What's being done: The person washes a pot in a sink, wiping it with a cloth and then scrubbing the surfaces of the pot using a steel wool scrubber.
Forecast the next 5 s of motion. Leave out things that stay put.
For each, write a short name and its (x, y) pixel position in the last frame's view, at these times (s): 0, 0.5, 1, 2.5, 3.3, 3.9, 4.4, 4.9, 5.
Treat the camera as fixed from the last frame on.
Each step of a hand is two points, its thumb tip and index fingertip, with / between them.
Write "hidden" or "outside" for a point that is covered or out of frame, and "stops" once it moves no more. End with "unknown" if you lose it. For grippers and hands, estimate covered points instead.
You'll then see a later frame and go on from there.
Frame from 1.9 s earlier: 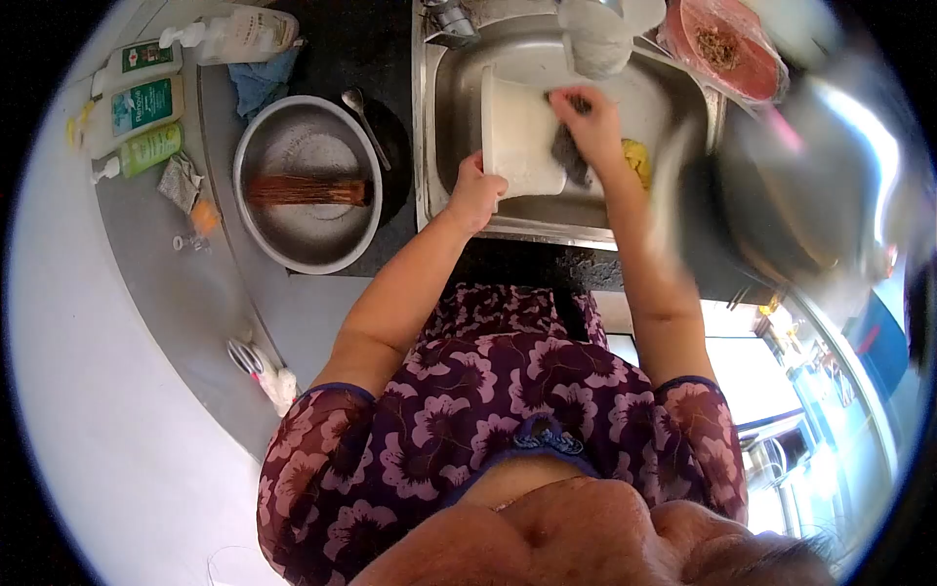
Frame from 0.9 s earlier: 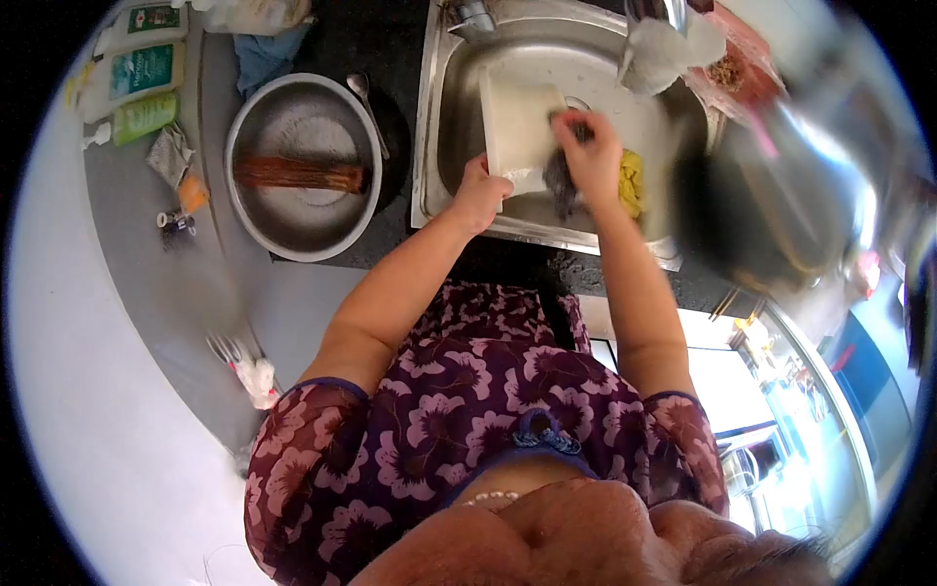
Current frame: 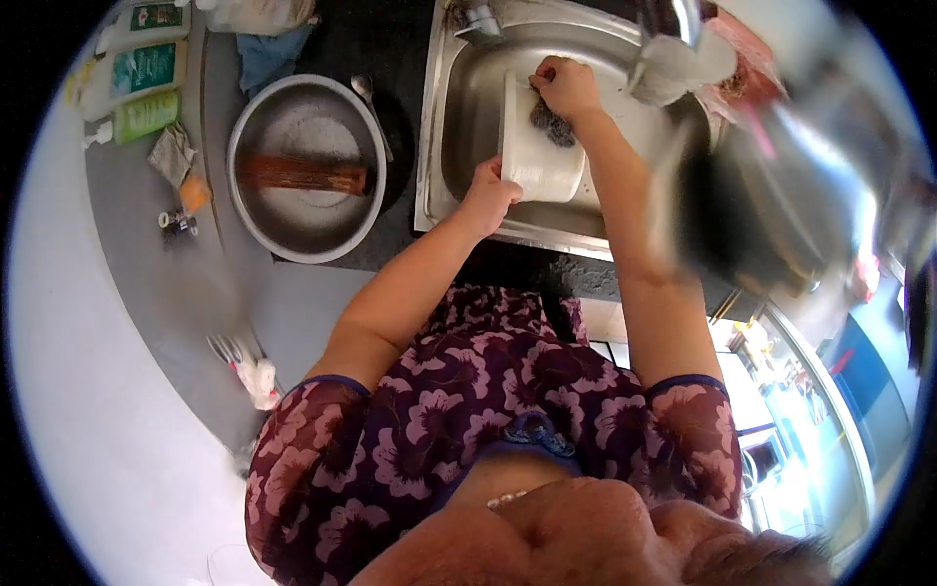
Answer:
cream-colored pot: (539, 146) (533, 147) (520, 133) (537, 132) (520, 128) (522, 143) (531, 147) (593, 135) (607, 122)
steel wool scrubber: (552, 119) (545, 120) (537, 181) (546, 163) (545, 169) (572, 140) (559, 150) (621, 166) (635, 166)
left hand: (516, 192)/(528, 166) (512, 194)/(524, 165) (521, 159)/(527, 122) (520, 178)/(533, 155) (517, 182)/(521, 152) (501, 183)/(511, 155) (506, 176)/(520, 156) (581, 144)/(585, 124) (580, 149)/(585, 128)
right hand: (531, 83)/(539, 82) (526, 85)/(536, 81) (537, 129)/(548, 111) (546, 163)/(549, 156) (552, 139)/(554, 133) (570, 87)/(575, 90) (564, 126)/(580, 103) (628, 153)/(648, 139) (635, 157)/(660, 139)

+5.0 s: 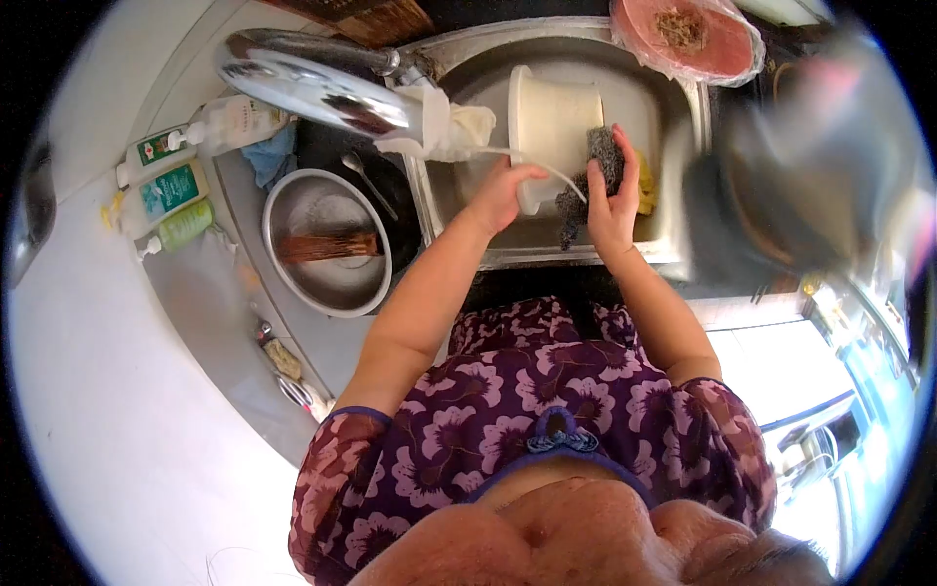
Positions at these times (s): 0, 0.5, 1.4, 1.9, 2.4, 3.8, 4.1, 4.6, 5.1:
cream-colored pot: (556, 136) (540, 166) (527, 188) (525, 173) (536, 185) (544, 188) stops
steel wool scrubber: (594, 171) (544, 142) (567, 155) (559, 158) (564, 176) (575, 193) (579, 197) (590, 170) (591, 159)
left hand: (539, 171)/(545, 146) (532, 206)/(534, 176) (498, 222)/(510, 201) (487, 143)/(493, 148) (498, 155)/(502, 165) (506, 160)/(507, 169) stops
right hand: (592, 163)/(613, 134) (530, 105)/(527, 95) (541, 128)/(547, 126) (560, 141)/(562, 124) (553, 150)/(549, 141) (537, 160)/(538, 151) (542, 157)/(542, 148) (550, 154)/(549, 145) (546, 140)/(545, 131)

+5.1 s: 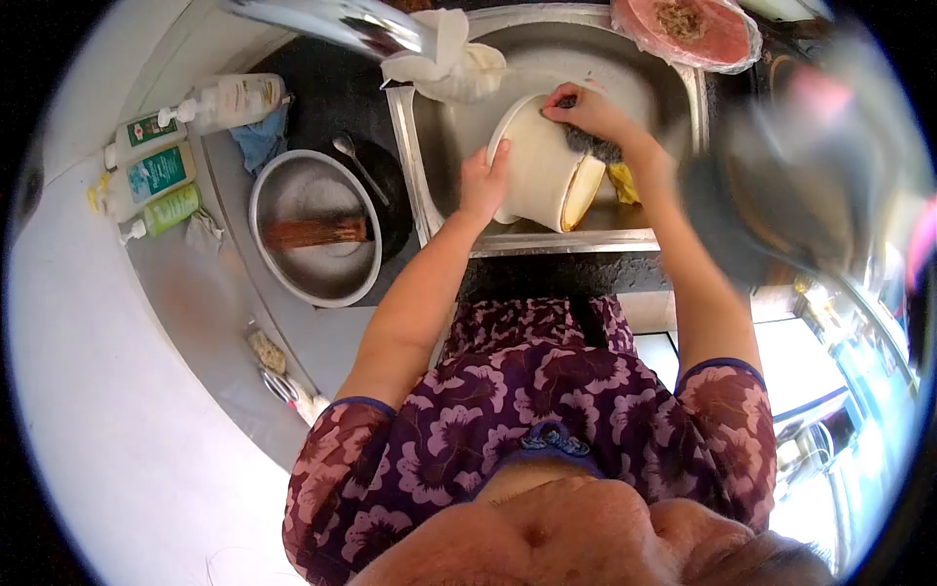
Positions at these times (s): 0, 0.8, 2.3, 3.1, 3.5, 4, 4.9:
steel wool scrubber: (590, 141) (545, 207) (595, 168) (592, 163) (593, 163) (568, 155) (534, 196)
right hand: (544, 120)/(544, 112) (508, 152)/(505, 142) (567, 132)/(569, 127) (553, 135)/(553, 130) (556, 128)/(556, 122) (537, 124)/(537, 117) (531, 175)/(533, 170)

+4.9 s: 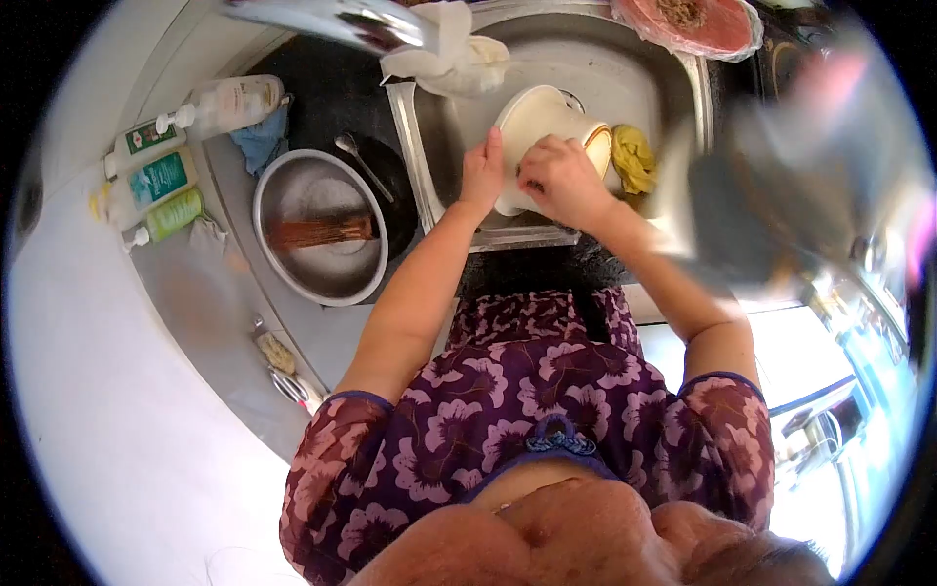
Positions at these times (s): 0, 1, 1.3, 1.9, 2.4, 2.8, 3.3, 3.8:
steel wool scrubber: (539, 189) (586, 142) (601, 134) (576, 158) (605, 125) (609, 129) (590, 172) (613, 160)
left hand: (495, 130)/(506, 144) (504, 105)/(503, 113) (507, 105)/(508, 112) (516, 110)/(518, 117) stops
right hand: (536, 168)/(537, 163) (546, 116)/(547, 107) (572, 112)/(577, 98) (542, 125)/(538, 113) (568, 100)/(571, 96) (571, 98)/(571, 93) (556, 128)/(555, 118) (577, 120)/(577, 112)

